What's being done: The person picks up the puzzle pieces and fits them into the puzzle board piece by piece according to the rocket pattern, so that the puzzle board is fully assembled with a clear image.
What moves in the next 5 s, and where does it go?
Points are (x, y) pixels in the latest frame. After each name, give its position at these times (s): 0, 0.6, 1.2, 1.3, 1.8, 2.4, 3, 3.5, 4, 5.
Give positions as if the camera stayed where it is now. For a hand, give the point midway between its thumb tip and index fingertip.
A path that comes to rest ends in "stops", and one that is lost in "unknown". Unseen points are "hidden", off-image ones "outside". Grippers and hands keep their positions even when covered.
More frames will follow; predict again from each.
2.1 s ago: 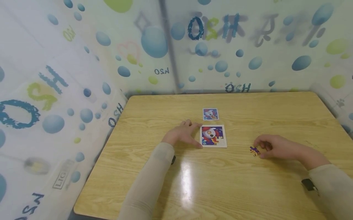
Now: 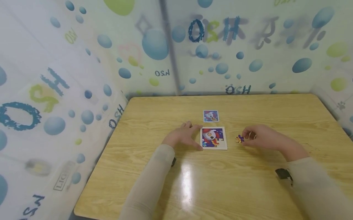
purple and orange puzzle piece: (240, 139) (220, 141) stops
right hand: (239, 142) (222, 142) (219, 144) (219, 145) (215, 143) stops

